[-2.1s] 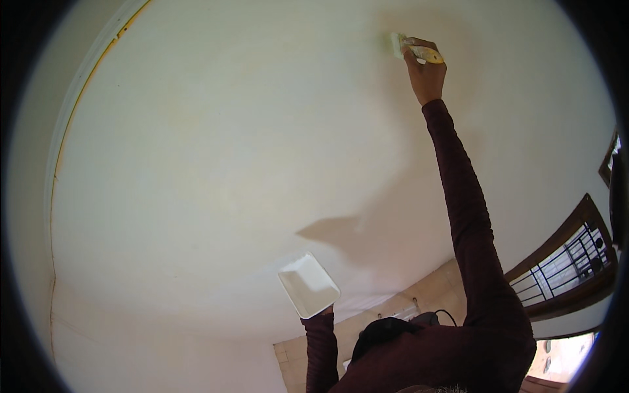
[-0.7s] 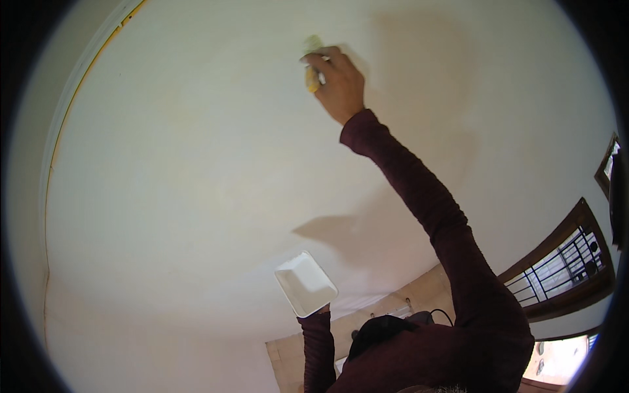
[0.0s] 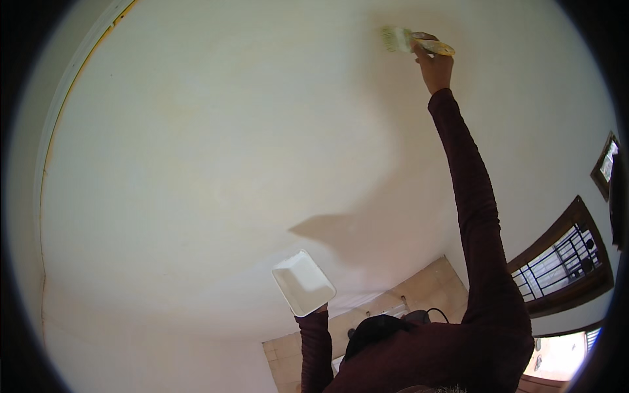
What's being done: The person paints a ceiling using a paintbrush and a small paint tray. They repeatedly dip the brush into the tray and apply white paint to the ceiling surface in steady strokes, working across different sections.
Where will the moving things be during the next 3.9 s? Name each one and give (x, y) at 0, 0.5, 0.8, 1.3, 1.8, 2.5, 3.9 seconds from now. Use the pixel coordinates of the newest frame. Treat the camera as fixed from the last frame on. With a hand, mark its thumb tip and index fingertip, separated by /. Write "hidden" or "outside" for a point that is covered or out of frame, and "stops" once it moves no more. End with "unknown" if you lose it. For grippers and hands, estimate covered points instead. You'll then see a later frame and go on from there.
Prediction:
yellow-handled paintbrush: (417, 43) (328, 109) (361, 75) (351, 79) (331, 115) (303, 108) (379, 46)
right hand: (412, 44)/(415, 38) (333, 117)/(327, 109) (360, 79)/(361, 74) (351, 87)/(346, 77) (330, 119)/(330, 112) (302, 119)/(298, 106) (374, 48)/(375, 42)

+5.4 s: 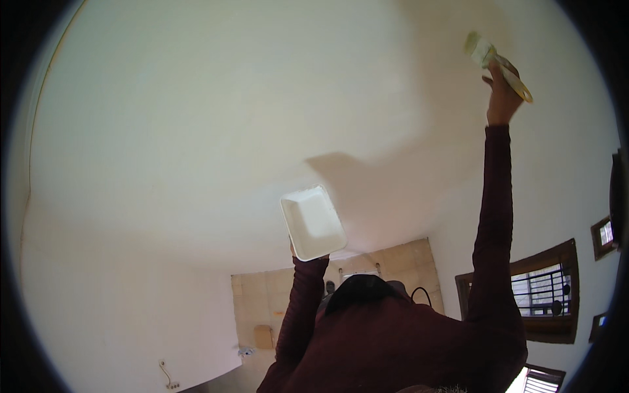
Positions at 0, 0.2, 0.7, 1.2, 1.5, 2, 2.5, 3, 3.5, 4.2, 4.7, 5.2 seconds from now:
yellow-handled paintbrush: (495, 64) (434, 119) (327, 195) (362, 186) (370, 190) (374, 213) (331, 21) outside outside outside outside outside
small white paint tray: (313, 223) (317, 222) (329, 217) (328, 214) (326, 210) (326, 206) (321, 203) (317, 204) (320, 207) (316, 210) stops
left hand: (301, 227)/(306, 207) (302, 225)/(309, 204) (307, 217)/(320, 198) (312, 220)/(321, 202) (303, 210)/(317, 192) (292, 202)/(314, 178) (289, 200)/(305, 175) (286, 204)/(299, 178) (288, 210)/(299, 184) (287, 213)/(299, 186) (285, 217)/(295, 191) (283, 218)/(293, 192)
right hand: (491, 63)/(495, 59) (434, 118)/(434, 109) (322, 201)/(328, 191) (369, 180)/(367, 176) (378, 194)/(374, 182) (381, 221)/(382, 221) (341, 37)/(341, 11) outside outside outside outside unknown

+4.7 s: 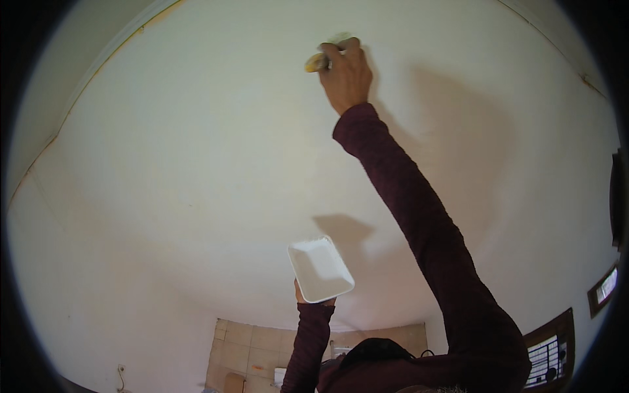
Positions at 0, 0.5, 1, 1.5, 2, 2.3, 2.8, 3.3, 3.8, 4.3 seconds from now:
yellow-handled paintbrush: (328, 54) (353, 37) (367, 25) (318, 22) (345, 6) (321, 16) (304, 19) (307, 13) (300, 23) outside
right hand: (323, 64)/(321, 49) (344, 39)/(348, 32) (359, 35)/(361, 20) (310, 27)/(314, 18) outside (305, 9)/outside (291, 12)/outside (289, 5)/outside (286, 11)/(303, 12) outside

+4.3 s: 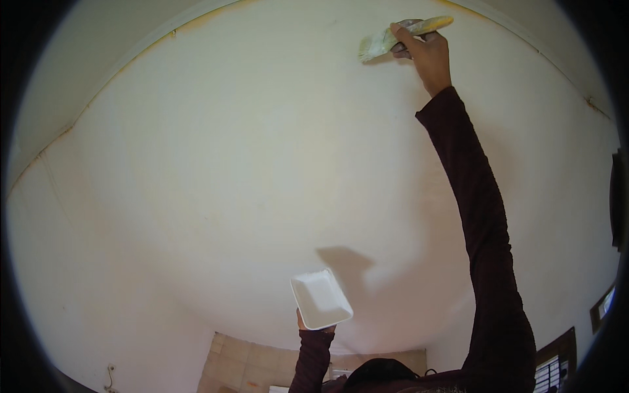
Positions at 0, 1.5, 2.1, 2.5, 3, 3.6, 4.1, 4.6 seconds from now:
yellow-handled paintbrush: (399, 36) (448, 107) (351, 112) (452, 124) (343, 136) (441, 122) (404, 117) (485, 131)
right hand: (393, 29)/(396, 31) (435, 103)/(443, 98) (345, 115)/(350, 107) (449, 121)/(452, 118) (337, 147)/(339, 132) (429, 119)/(434, 114) (399, 117)/(404, 111) (477, 129)/(482, 124)

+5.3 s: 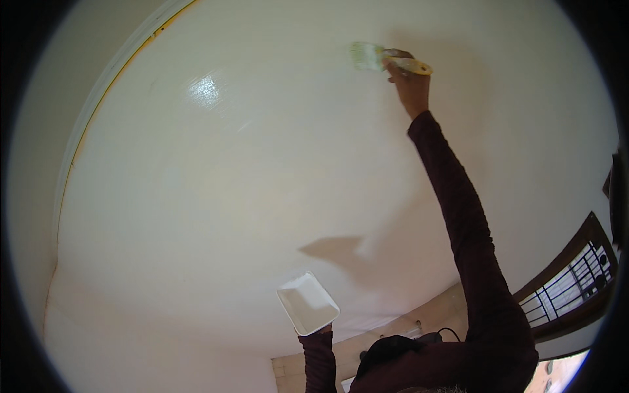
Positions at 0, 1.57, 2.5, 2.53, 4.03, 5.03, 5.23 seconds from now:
yellow-handled paintbrush: (389, 61) (369, 46) (358, 49) (345, 54) (347, 68) (427, 41) (386, 51)
right hand: (384, 61)/(387, 56) (370, 50)/(371, 41) (352, 54)/(354, 45) (341, 60)/(343, 49) (338, 72)/(341, 64) (422, 44)/(427, 35) (382, 58)/(381, 49)

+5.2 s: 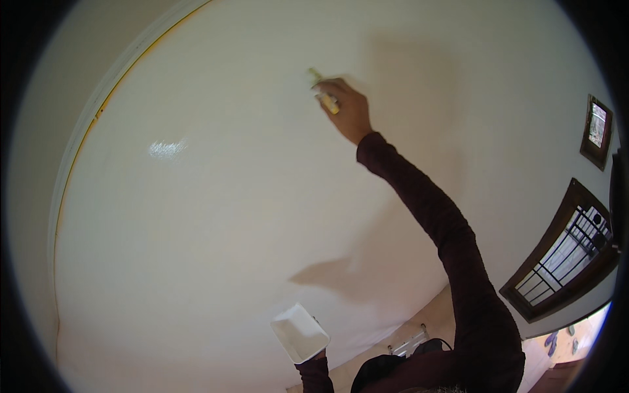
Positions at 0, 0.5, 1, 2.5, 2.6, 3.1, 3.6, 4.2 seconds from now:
yellow-handled paintbrush: (322, 91) (375, 60) (319, 93) (358, 80) (382, 69) (330, 103) (335, 95) (197, 213)
small white paint tray: (300, 333) (298, 340) (303, 339) (303, 338) (304, 339) (308, 337) (315, 333) (319, 333)
left hand: (285, 335)/(289, 320) (283, 341)/(288, 325) (286, 344)/(293, 326) (288, 340)/(293, 324) (292, 341)/(295, 324) (297, 340)/(300, 322) (310, 333)/(306, 319) (307, 338)/(308, 323)
right hand: (320, 99)/(317, 90) (370, 60)/(374, 56) (315, 100)/(314, 91) (355, 81)/(355, 75) (378, 69)/(379, 62) (328, 110)/(327, 101) (329, 97)/(329, 89) (201, 221)/(193, 215)

